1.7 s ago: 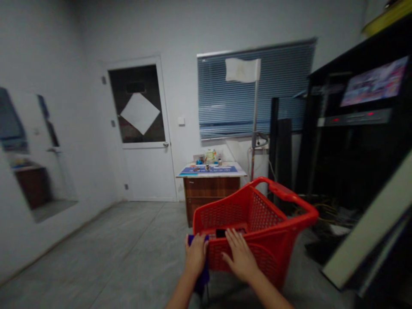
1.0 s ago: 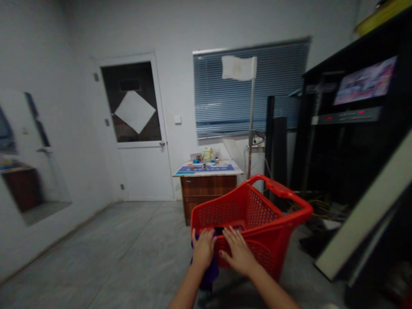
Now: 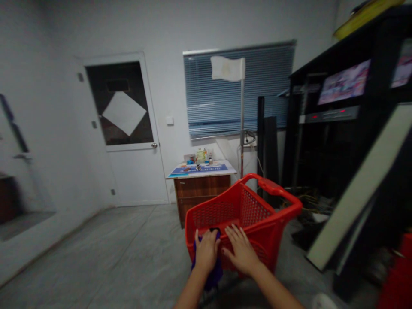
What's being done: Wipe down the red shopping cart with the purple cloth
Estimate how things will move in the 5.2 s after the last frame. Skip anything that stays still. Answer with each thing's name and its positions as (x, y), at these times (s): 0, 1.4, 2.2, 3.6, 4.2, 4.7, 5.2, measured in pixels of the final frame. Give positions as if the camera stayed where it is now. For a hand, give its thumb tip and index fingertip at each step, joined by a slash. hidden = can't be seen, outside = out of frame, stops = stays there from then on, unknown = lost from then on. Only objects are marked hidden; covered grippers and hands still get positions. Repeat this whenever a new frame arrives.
red shopping cart: (239, 227) (230, 225) (230, 225) (230, 223) (230, 223) (227, 223) (225, 224)
purple cloth: (209, 259) (201, 257) (202, 257) (218, 253) (215, 254) (206, 253) (213, 253)
left hand: (216, 240)/(218, 231) (208, 236)/(211, 228) (210, 236)/(212, 228) (221, 233)/(224, 226) (218, 234)/(221, 226) (212, 233)/(214, 227) (218, 231)/(221, 224)
right hand: (222, 249)/(225, 230) (214, 244)/(218, 227) (217, 243)/(219, 227) (226, 234)/(232, 221) (225, 235)/(232, 221) (232, 235)/(236, 219) (227, 240)/(232, 222)

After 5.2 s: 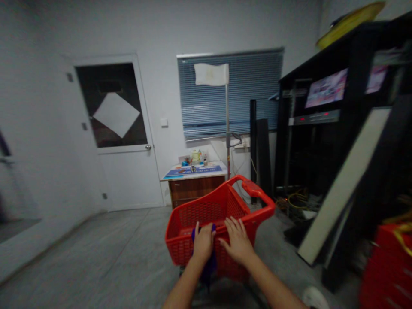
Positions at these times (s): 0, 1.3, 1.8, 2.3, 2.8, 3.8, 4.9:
purple cloth: (206, 253) (209, 250) (208, 249) (213, 246) (216, 243) (223, 246) (227, 245)
left hand: (211, 231)/(214, 224) (214, 231)/(217, 223) (215, 230)/(217, 224) (220, 228)/(221, 221) (222, 227)/(224, 220) (226, 225)/(227, 218) (228, 222)/(230, 215)
right hand: (219, 239)/(224, 222) (219, 241)/(223, 221) (228, 231)/(233, 215) (228, 234)/(232, 216) (226, 235)/(230, 216) (235, 228)/(234, 214) (234, 228)/(236, 211)

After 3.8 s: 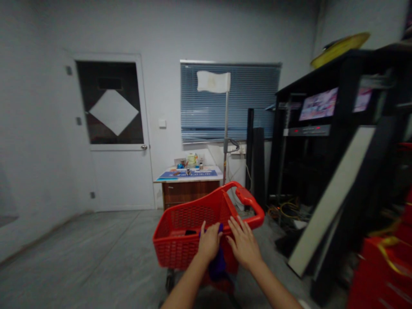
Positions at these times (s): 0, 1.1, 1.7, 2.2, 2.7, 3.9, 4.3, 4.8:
purple cloth: (215, 253) (219, 252) (222, 251) (225, 250) (225, 250) (220, 249) (219, 250) (223, 250)
left hand: (219, 231)/(221, 224) (222, 228)/(224, 221) (226, 228)/(227, 221) (230, 226)/(232, 219) (231, 226)/(234, 218) (227, 229)/(231, 221) (224, 228)/(227, 220) (230, 226)/(232, 219)
right hand: (228, 235)/(228, 220) (227, 234)/(230, 217) (234, 232)/(236, 217) (233, 232)/(236, 217) (233, 230)/(236, 216) (235, 234)/(237, 216) (234, 235)/(235, 216) (236, 231)/(237, 216)

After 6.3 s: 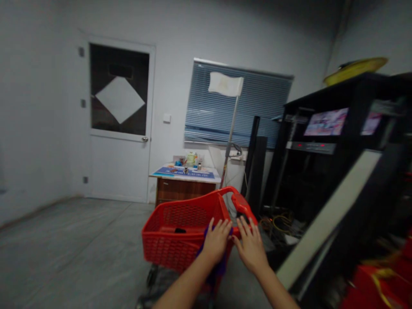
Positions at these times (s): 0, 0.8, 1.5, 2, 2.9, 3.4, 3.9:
purple cloth: (216, 251) (211, 246) (208, 249) (205, 248) (205, 243) (208, 240) (208, 245)
left hand: (229, 235)/(231, 223) (228, 238)/(231, 224) (223, 245)/(233, 235) (217, 243)/(228, 233) (219, 238)/(225, 227) (225, 239)/(228, 228) (221, 236)/(224, 223)
right hand: (232, 235)/(237, 220) (235, 238)/(238, 221) (235, 240)/(238, 221) (229, 242)/(233, 223) (228, 243)/(234, 222) (227, 244)/(234, 223) (223, 245)/(231, 224)

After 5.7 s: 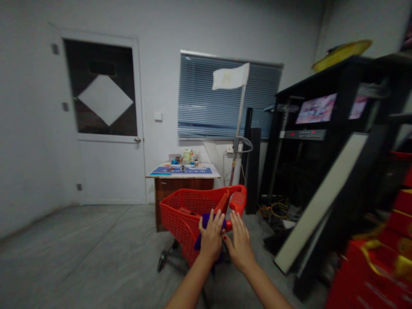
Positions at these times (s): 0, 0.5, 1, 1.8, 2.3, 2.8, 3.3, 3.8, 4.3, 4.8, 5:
red shopping cart: (203, 218) (204, 218) (208, 219) (212, 217) (212, 216) (213, 217) (215, 218) (218, 217) (223, 218) (226, 218) (227, 216)
purple cloth: (210, 237) (208, 235) (206, 239) (205, 246) (206, 245) (201, 248) (189, 246) (186, 239) (186, 241) (189, 232) (189, 235)
left hand: (219, 228)/(223, 215) (217, 232)/(223, 221) (216, 233)/(219, 218) (212, 227)/(217, 213) (214, 226)/(220, 215) (208, 227)/(213, 216) (196, 220)/(202, 213) (194, 219)/(199, 210) (193, 218)/(198, 208) (201, 221)/(208, 209) (197, 219)/(201, 206)
right hand: (224, 234)/(232, 214) (223, 235)/(230, 215) (220, 238)/(228, 217) (216, 239)/(225, 217) (224, 235)/(231, 216) (215, 238)/(223, 217) (211, 232)/(216, 212) (207, 231)/(211, 212) (209, 227)/(214, 208) stops

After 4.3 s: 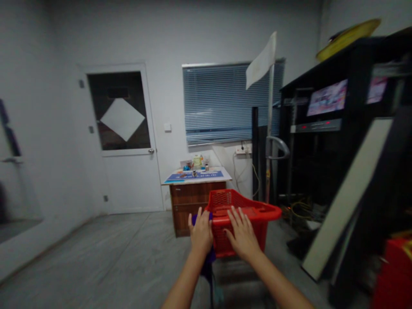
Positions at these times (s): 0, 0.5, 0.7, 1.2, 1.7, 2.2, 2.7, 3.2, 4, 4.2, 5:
purple cloth: (203, 243) (206, 235) (206, 238) (208, 237) (207, 232) (209, 232) (208, 234) (208, 236) (208, 236) (208, 236) (204, 235)
left hand: (208, 221)/(212, 211) (217, 224)/(222, 212) (213, 222)/(215, 209) (214, 221)/(216, 211) (223, 223)/(221, 211) (225, 224)/(225, 213) (222, 222)/(222, 213) (221, 221)/(221, 212) (219, 220)/(220, 213) (219, 220)/(219, 212) (214, 219)/(215, 212)

